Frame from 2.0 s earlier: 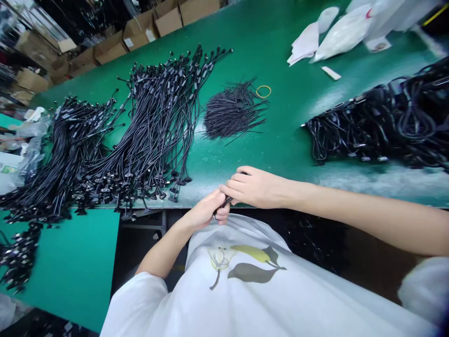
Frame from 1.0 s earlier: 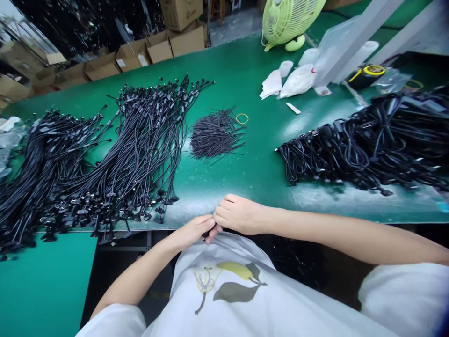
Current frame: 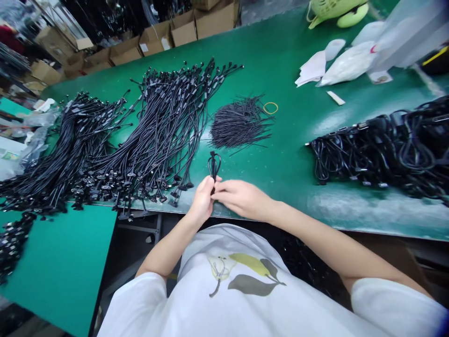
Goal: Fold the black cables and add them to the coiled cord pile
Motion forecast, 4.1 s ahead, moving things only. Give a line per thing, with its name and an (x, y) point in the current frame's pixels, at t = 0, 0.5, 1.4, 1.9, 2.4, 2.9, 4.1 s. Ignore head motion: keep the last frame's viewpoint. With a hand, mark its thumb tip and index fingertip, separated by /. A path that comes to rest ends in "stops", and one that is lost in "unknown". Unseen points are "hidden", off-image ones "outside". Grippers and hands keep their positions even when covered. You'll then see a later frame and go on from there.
black cable: (213, 174) (228, 195) (223, 170) (225, 175) (228, 182) (214, 174) (221, 206)
black twist tie: hidden hidden (255, 140) (222, 183) hidden hidden hidden
left hand: (216, 174)/(219, 180) (230, 196)/(225, 206) (223, 177)/(222, 185) (225, 183)/(230, 174) (223, 192)/(230, 182) (211, 180)/(224, 178) (219, 191)/(237, 193)
right hand: (221, 195)/(213, 193) (232, 193)/(236, 196) (261, 137)/(262, 139) (227, 186)/(225, 189) unknown

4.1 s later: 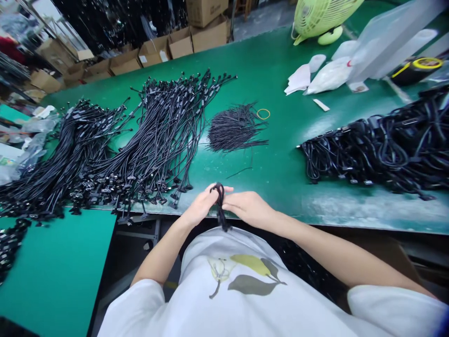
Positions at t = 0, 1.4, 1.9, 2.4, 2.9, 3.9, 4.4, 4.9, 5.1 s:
black cable: (220, 206) (236, 180) (257, 177) outside hidden hidden hidden hidden hidden
black cable: hidden hidden hidden hidden hidden (175, 128) (214, 185) (197, 150) (215, 189)
left hand: (218, 191)/(235, 193) (240, 183)/(239, 177) (246, 185)/(245, 179) (226, 193)/(227, 189) (188, 175)/(186, 171) (135, 183)/(139, 180) (202, 192)/(207, 187) (163, 168)/(172, 166) (206, 178)/(212, 179)
right hand: (223, 204)/(225, 212) (235, 192)/(235, 173) (275, 183)/(272, 166) (429, 129)/outside (263, 172)/(260, 173) (209, 71)/(216, 77) (235, 201)/(240, 203) (266, 170)/(260, 171) (241, 202)/(244, 209)

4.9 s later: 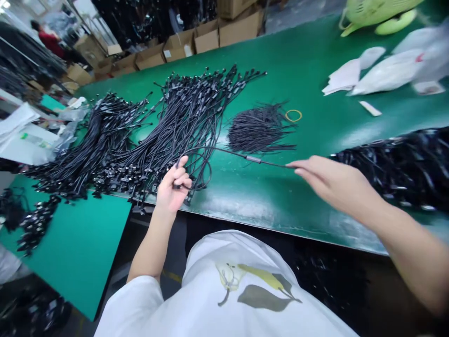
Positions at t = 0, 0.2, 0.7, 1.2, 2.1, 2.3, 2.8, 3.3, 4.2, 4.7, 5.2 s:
black cable: (217, 149) (232, 192) (230, 181) (253, 201) (219, 178) (220, 178) (254, 199) (255, 203) (234, 182) (248, 183) (248, 185)
black twist tie: hidden hidden hidden hidden hidden hidden hidden hidden (275, 148) (260, 176) hidden
left hand: (181, 164)/(189, 163) (224, 180)/(230, 181) (228, 182)/(236, 198) (247, 208)/(251, 217) (217, 171)/(224, 177) (218, 172)/(226, 179) (256, 197)/(254, 206) (259, 200)/(255, 209) (234, 186)/(234, 196) (249, 183)/(251, 180) (239, 193)/(248, 181)
right hand: (293, 178)/(284, 178) (260, 209)/(262, 216) (251, 166)/(253, 180) (279, 165)/(251, 172) (227, 196)/(228, 183) (229, 193)/(228, 184) (254, 169)/(250, 163) (258, 171)/(252, 174) (273, 154)/(275, 155) (266, 179)/(265, 178) (245, 200)/(240, 196)

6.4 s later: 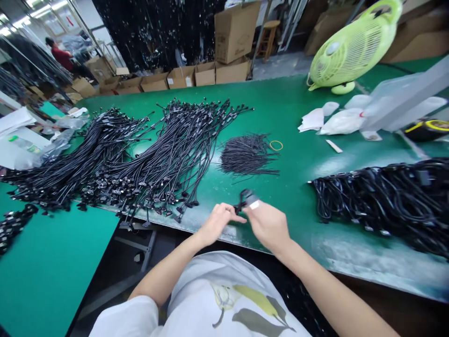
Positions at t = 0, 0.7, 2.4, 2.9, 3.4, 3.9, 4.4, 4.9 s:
black cable: (245, 200) (231, 229) hidden hidden hidden hidden hidden hidden
black cable: hidden hidden hidden hidden (185, 163) (175, 157) (176, 148) (215, 195)
left hand: (227, 207)/(242, 220) (228, 215)/(247, 235) unknown
right hand: (243, 211)/(241, 218) (235, 226)/(236, 234) (332, 201)/(313, 190) (206, 165)/(206, 166) (197, 148)/(192, 146) (187, 136)/(187, 138) (237, 111)/(239, 112) (249, 185)/(251, 187)

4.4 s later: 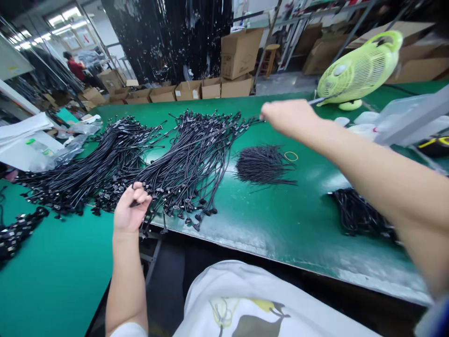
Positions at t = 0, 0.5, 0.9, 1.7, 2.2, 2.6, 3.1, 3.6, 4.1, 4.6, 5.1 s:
black cable: (203, 156) (243, 204) (241, 195) (257, 224) (268, 246) (269, 241) (272, 243) (274, 244) (270, 247) (264, 251) (253, 227)
left hand: (146, 187)/(153, 184) (224, 203)/(229, 212) (226, 197)/(230, 198) (255, 225)/(253, 236) (270, 254)/(281, 267) (263, 243)/(278, 260) (267, 247)/(282, 260) (269, 253)/(282, 271) (266, 255)/(275, 269) (252, 260)/(259, 276) (245, 228)/(253, 245)
right hand: (264, 124)/(264, 125) (278, 196)/(279, 198) (279, 232)/(279, 237) (268, 205)/(255, 207) (254, 224)/(249, 222) (263, 211)/(257, 213) (269, 211)/(259, 216) (300, 225)/(253, 216) (266, 239)/(254, 219) (279, 253)/(267, 250) (261, 222)/(254, 214)

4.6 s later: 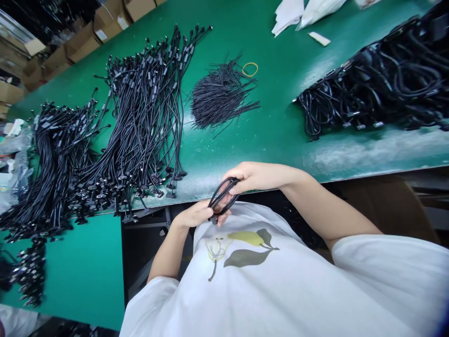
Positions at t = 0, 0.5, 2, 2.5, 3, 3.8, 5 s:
black cable: (222, 198) (212, 178) (198, 169) (217, 180) (217, 171) (220, 179) (228, 186)
left hand: (212, 211)/(228, 216) (202, 184)/(218, 193) unknown
right hand: (231, 196)/(223, 197) (217, 170)/(210, 164) (205, 184)/(194, 172) (207, 177)/(195, 178) (208, 162)/(207, 173) (217, 164)/(218, 178) (230, 186)/(225, 178)

